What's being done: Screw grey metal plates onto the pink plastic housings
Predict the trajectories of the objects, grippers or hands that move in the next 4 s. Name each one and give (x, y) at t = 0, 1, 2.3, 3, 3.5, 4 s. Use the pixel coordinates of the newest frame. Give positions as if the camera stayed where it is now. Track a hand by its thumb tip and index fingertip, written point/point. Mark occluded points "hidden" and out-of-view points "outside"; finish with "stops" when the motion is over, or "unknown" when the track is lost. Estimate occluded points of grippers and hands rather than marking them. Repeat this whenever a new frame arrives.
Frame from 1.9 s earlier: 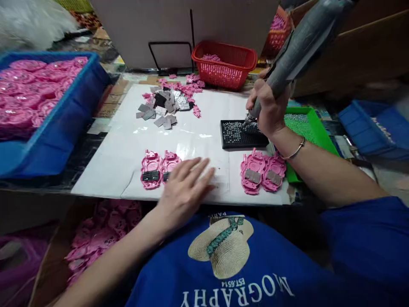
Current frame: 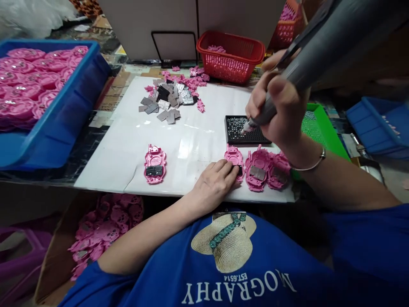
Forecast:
grey electric screwdriver: (320, 55) (310, 45) (328, 51) (316, 49) (316, 49) (293, 66)
pink housing with black plate: (155, 165) (155, 165) (155, 165) (175, 162) (219, 161) (219, 162)
left hand: (239, 182)/(239, 168) (239, 181)/(239, 169) (237, 183)/(238, 171) (181, 181)/(180, 167) (226, 182)/(224, 169) (229, 183)/(225, 170)
right hand: (266, 78)/(266, 71) (265, 73)/(269, 71) (268, 86)/(267, 77) (267, 83)/(271, 80) (267, 86)/(272, 83) (256, 77)/(259, 70)

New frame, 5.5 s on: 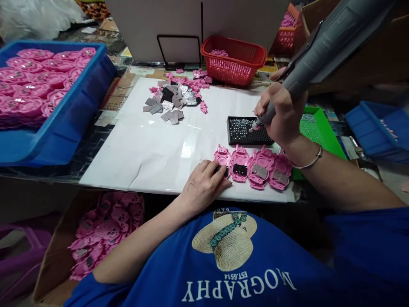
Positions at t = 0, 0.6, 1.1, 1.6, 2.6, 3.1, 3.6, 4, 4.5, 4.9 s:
grey electric screwdriver: (316, 55) (313, 60) (302, 65) (284, 74) (353, 45) outside stops
pink housing with black plate: (222, 161) (222, 161) (220, 161) (218, 162) (224, 165) (221, 165) (246, 188) (244, 198) (230, 181) (238, 173)
left hand: (230, 181)/(228, 170) (231, 181)/(227, 169) (232, 182)/(227, 169) (232, 183)/(227, 169) (229, 181)/(227, 170) (210, 178)/(211, 157) (223, 196)/(235, 181) (230, 195)/(233, 172) (226, 170)/(222, 168) (240, 161)/(235, 154)
right hand: (271, 84)/(274, 79) (266, 88)/(265, 87) (257, 89)/(261, 78) (226, 108)/(234, 100) (307, 58)/(306, 56) (347, 162)/outside (243, 182)/(244, 174) (245, 186)/(238, 182) (253, 188)/(260, 171) (250, 192)/(258, 168)

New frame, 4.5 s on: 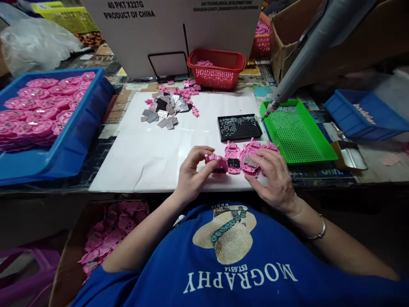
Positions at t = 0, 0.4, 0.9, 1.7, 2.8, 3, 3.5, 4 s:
pink housing with black plate: (233, 159) (233, 159) (238, 157) (237, 155) (209, 152) (192, 152) (80, 216) hidden
pink housing with black plate: (216, 163) (226, 161) (229, 162) (231, 168) (219, 176) (205, 177) (107, 234) hidden
pink housing with grey plate: (251, 159) (249, 160) (248, 166) (248, 162) (236, 150) (220, 148) (115, 197) hidden
pink housing with grey plate: (270, 151) (267, 153) (262, 157) (258, 159) (239, 151) (221, 149) (95, 195) hidden
left hand: (218, 161)/(215, 160) (231, 154)/(227, 148) (240, 166)/(230, 145) (242, 163)/(235, 141) (222, 156)/(215, 143) (207, 155)/(202, 143) (103, 207)/(113, 190) (72, 254)/(71, 255)
right hand: (245, 176)/(248, 159) (244, 181)/(249, 158) (245, 179)/(258, 150) (241, 176)/(252, 148) (228, 160)/(233, 135) (213, 159)/(215, 131) (123, 213)/(98, 189) (101, 226)/(88, 218)

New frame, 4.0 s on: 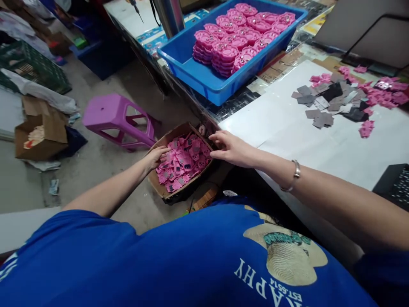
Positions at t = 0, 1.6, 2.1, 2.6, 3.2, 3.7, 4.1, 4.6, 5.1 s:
stack of pink housings: hidden (221, 58) (222, 58) (222, 58) (216, 57) (216, 50) (216, 45) (312, 57) (336, 154)
left hand: (173, 145)/(172, 145) (224, 37)/(221, 47) unknown
right hand: (210, 154)/(207, 140) (288, 195)/(274, 194) (291, 191)/(277, 191) (292, 191)/(276, 191) (293, 192)/(277, 192) (292, 192)/(277, 191) (294, 194)/(278, 191) (355, 170)/(361, 145) (318, 172)/(368, 132)

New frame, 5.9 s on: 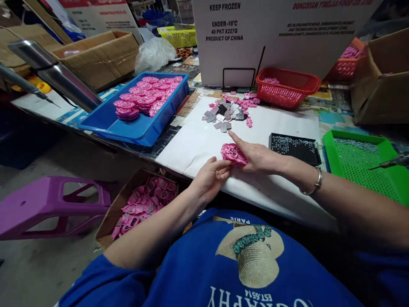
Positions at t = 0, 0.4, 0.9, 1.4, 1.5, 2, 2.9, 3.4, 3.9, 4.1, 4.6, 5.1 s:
stack of pink housings: (234, 154) (236, 160) (236, 159) (238, 158) (239, 156) (241, 161) hidden hidden hidden hidden hidden hidden
pink plastic housing: hidden hidden hidden hidden hidden (226, 150) (212, 150) (215, 149) (214, 147) (213, 144) (187, 146) (189, 148)
pink plastic housing: hidden hidden hidden hidden hidden (278, 187) (281, 177) hidden hidden hidden hidden hidden
left hand: (231, 164)/(220, 156) (232, 174)/(214, 138) (237, 173)/(225, 140) (235, 174)/(224, 142) (235, 173)/(225, 144) (224, 162)/(214, 140) (213, 158)/(207, 145) (225, 161)/(221, 145) (234, 163)/(231, 145) (210, 154)/(204, 135) (186, 154)/(179, 138) (187, 156)/(182, 141)
right hand: (241, 167)/(228, 132) (243, 170)/(220, 146) (241, 169)/(224, 144) (244, 163)/(231, 138) (246, 161)/(234, 134) (287, 188)/(269, 170) (235, 174)/(230, 168) (260, 184)/(247, 170) (259, 183)/(248, 183) (259, 181)/(252, 180) (248, 160)/(233, 152) (246, 165)/(235, 153)

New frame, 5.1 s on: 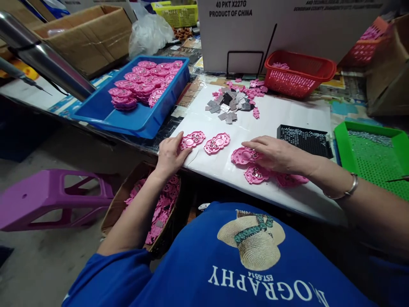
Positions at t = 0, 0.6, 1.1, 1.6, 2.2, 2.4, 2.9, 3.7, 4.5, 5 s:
pink plastic housing: (192, 140) (192, 140) (197, 142) (195, 139) (202, 143) (203, 145) (203, 145) (207, 143) (214, 150) hidden
pink plastic housing: (217, 143) (217, 143) (217, 143) (217, 143) (217, 143) (217, 143) (217, 143) (219, 146) (223, 146) (207, 144)
pink plastic housing: (245, 156) (245, 154) (245, 154) (242, 153) (244, 152) (244, 152) (244, 152) (244, 152) (244, 152) (221, 149)
pink plastic housing: (259, 174) (259, 174) (259, 174) (259, 174) (259, 174) (259, 174) (266, 169) (262, 166) (260, 167) hidden
pink plastic housing: (291, 179) (291, 179) (291, 179) (291, 179) (291, 179) (290, 178) (292, 181) (281, 171) (272, 163) (266, 157)
pink plastic housing: hidden (338, 190) (324, 186) (318, 179) (309, 170) stops
left hand: (191, 149)/(185, 133) (184, 145)/(197, 133) (189, 142)/(203, 136) (202, 147)/(193, 123) (207, 151)/(206, 132) (209, 155)/(207, 130) (260, 184)/(266, 170) (214, 147)/(210, 132) (221, 159)/(218, 138) (213, 149)/(210, 135)
right hand: (254, 158)/(241, 146) (330, 194)/(347, 171) (312, 188)/(322, 172) (250, 155)/(240, 150) (275, 154)/(273, 146) (279, 178)/(285, 163) (285, 189)/(278, 168) (278, 187)/(285, 161) (251, 177)/(251, 156) (221, 165)/(218, 144)

